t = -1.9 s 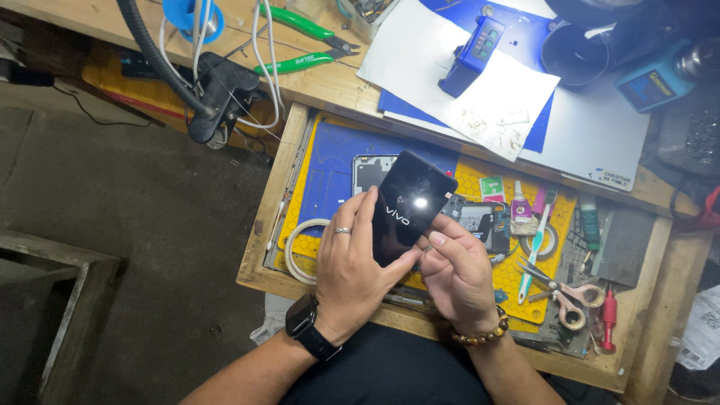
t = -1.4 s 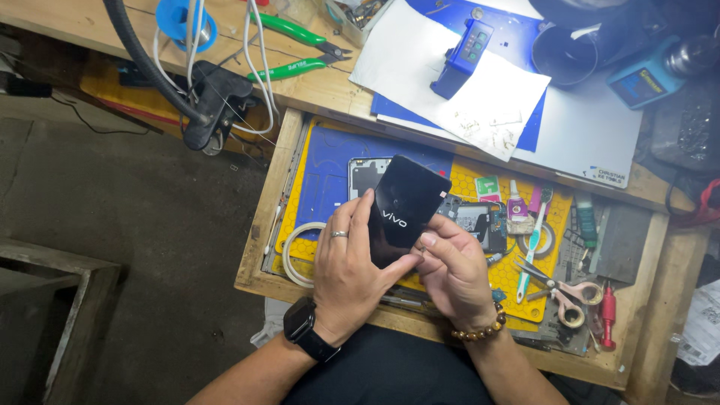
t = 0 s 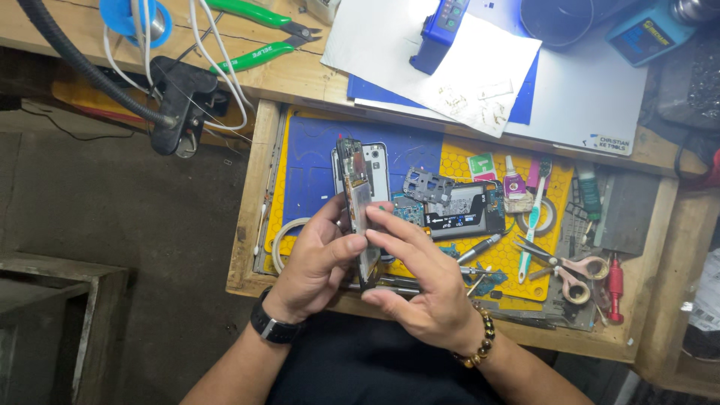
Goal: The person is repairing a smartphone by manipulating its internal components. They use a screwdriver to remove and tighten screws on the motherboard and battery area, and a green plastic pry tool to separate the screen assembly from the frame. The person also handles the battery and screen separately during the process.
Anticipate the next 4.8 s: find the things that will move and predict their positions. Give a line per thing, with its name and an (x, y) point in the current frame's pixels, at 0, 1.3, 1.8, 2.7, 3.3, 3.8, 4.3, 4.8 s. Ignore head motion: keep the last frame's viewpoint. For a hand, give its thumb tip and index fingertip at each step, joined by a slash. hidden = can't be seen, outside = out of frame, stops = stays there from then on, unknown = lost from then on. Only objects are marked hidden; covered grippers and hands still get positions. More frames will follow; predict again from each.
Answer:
opened Vivo smartphone: (358, 211) (368, 207) (366, 207) (351, 215) (350, 229) (322, 217) (339, 229) (349, 237)
left hand: (358, 238)/(368, 189) (380, 230)/(366, 190) (391, 225)/(359, 183) (347, 232)/(363, 189) (330, 250)/(373, 196) (325, 244)/(336, 188) (341, 263)/(357, 202) (349, 266)/(368, 209)
right hand: (366, 295)/(371, 233) (372, 286)/(379, 215) (426, 244)/(432, 201) (477, 233)/(482, 219) (467, 236)/(469, 223) (529, 225)/(531, 208) (525, 263)/(530, 256) (476, 287)/(481, 267)

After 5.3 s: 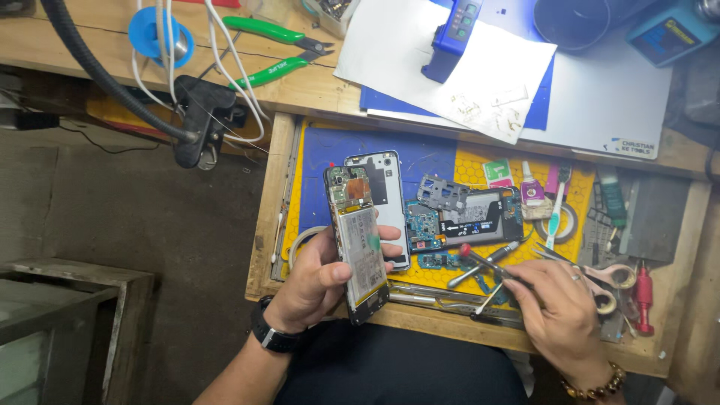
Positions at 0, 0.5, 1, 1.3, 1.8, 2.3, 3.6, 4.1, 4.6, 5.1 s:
opened Vivo smartphone: (357, 244) (356, 237) (356, 231) (356, 229) (355, 233) (351, 238) (363, 225) stops
silver precision knife: (484, 264) (484, 264) (484, 264) (484, 264) (484, 264) (475, 262) (445, 247) (445, 248) (443, 245) (444, 241)
screwdriver with red cap: (494, 266) (506, 273) (504, 278) (500, 274) (482, 290) stops
left hand: (346, 265)/(376, 215) (351, 260)/(377, 213) (359, 256)/(377, 210) (357, 256)/(373, 205) (355, 260)/(373, 209) (352, 261)/(361, 210) (380, 243)/(354, 199) stops
right hand: (511, 281)/(514, 269) (519, 285)/(524, 272) (526, 280)/(525, 266) (531, 270)/(534, 261) (504, 268)/(497, 255) (489, 270)/(483, 253) (406, 244)/(407, 229) (407, 244)/(406, 230) (407, 242)/(405, 230) (412, 238)/(410, 226)

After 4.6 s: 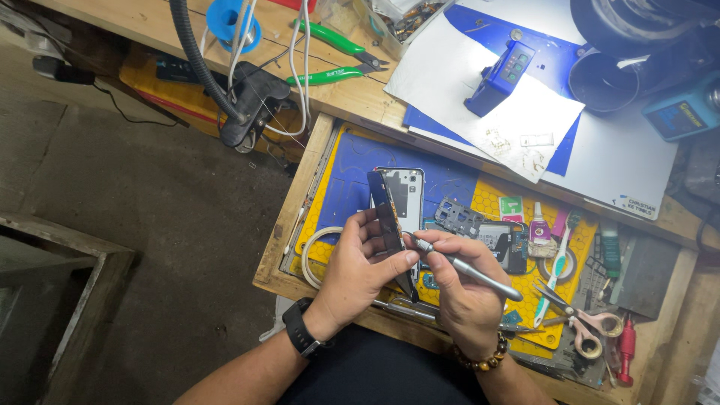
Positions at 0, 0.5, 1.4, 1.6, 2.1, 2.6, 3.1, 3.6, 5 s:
silver precision knife: (466, 268) (466, 264) (465, 256) (465, 256) (468, 256) (467, 244) (463, 245) (504, 272) (519, 324)
left hand: (412, 255)/(385, 210) (413, 254)/(386, 210) (413, 253)/(389, 210) (412, 253)/(388, 210) (411, 255)/(389, 210) (413, 260)/(388, 212) (413, 260)/(387, 211) (412, 262)/(389, 216) (400, 264)/(388, 218)
right hand: (436, 258)/(437, 246) (441, 256)/(441, 244) (442, 251)/(443, 238) (443, 253)/(443, 240) (445, 249)/(446, 238) (443, 235)/(441, 222) (439, 235)/(439, 223) (487, 274)/(489, 258) outside

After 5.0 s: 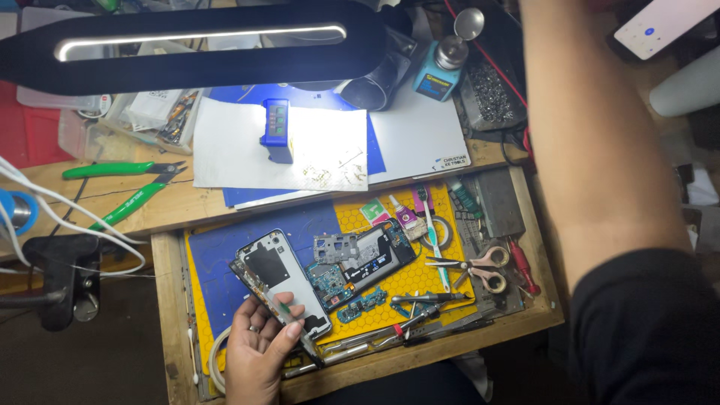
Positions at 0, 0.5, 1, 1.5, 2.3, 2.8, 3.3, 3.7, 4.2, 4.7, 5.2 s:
opened Vivo smartphone: (273, 308) (269, 297) (251, 273) (233, 251) stops
green-handled soldering iron: hidden (506, 134) (327, 208) (308, 222) stops
left hand: (295, 326)/(268, 290) (284, 311)/(255, 279) (276, 284)/(235, 255) (268, 257)/(211, 235) (270, 252)/(213, 231) stops
right hand: outside/(580, 1) (547, 158)/(532, 140) (330, 217)/(317, 199) (303, 230)/(296, 208) (294, 233)/(284, 210) stops

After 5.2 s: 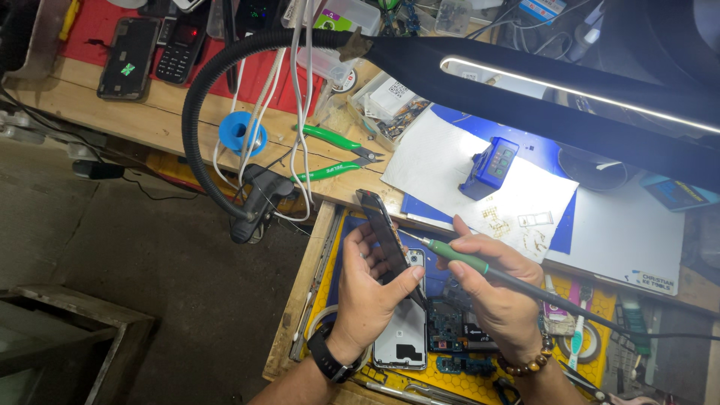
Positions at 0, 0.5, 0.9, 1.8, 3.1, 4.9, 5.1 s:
opened Vivo smartphone: (389, 246) (389, 247) (387, 247) (395, 256) (383, 276) (365, 304) (361, 303)
green-handled soldering iron: (467, 260) (467, 260) (471, 259) outside hidden hidden hidden
left hand: (421, 271)/(381, 223) (420, 272)/(381, 224) (418, 271)/(377, 224) (416, 279)/(390, 232) (400, 302)/(380, 255) (347, 319)/(384, 273) (339, 320)/(381, 272)
right hand: (452, 266)/(454, 243) (452, 267)/(455, 244) (459, 265)/(459, 241) outside outside unknown

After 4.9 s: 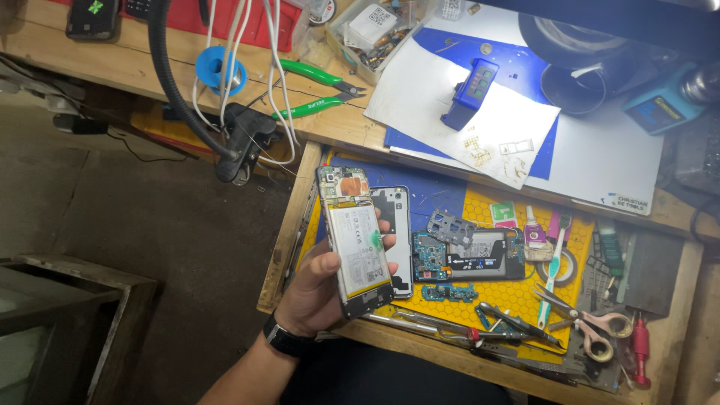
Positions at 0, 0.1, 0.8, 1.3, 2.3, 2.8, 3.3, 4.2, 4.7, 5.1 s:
opened Vivo smartphone: (354, 242) (350, 241) (357, 255) (363, 251) (352, 238) (344, 247) (350, 249) (337, 251) (330, 249) (329, 247)
blue phone back cover with silver inside: (391, 242) (391, 242) (391, 242) (391, 242) (391, 242) (391, 242) (388, 235) (395, 220) (368, 220) (398, 210)
left hand: (334, 255)/(374, 213) (327, 255)/(371, 212) (329, 269)/(384, 230) (341, 266)/(384, 231) (359, 259)/(365, 221) (351, 265)/(351, 224) (359, 269)/(358, 226) (338, 270)/(343, 225) (331, 267)/(341, 226) (330, 265)/(341, 226)

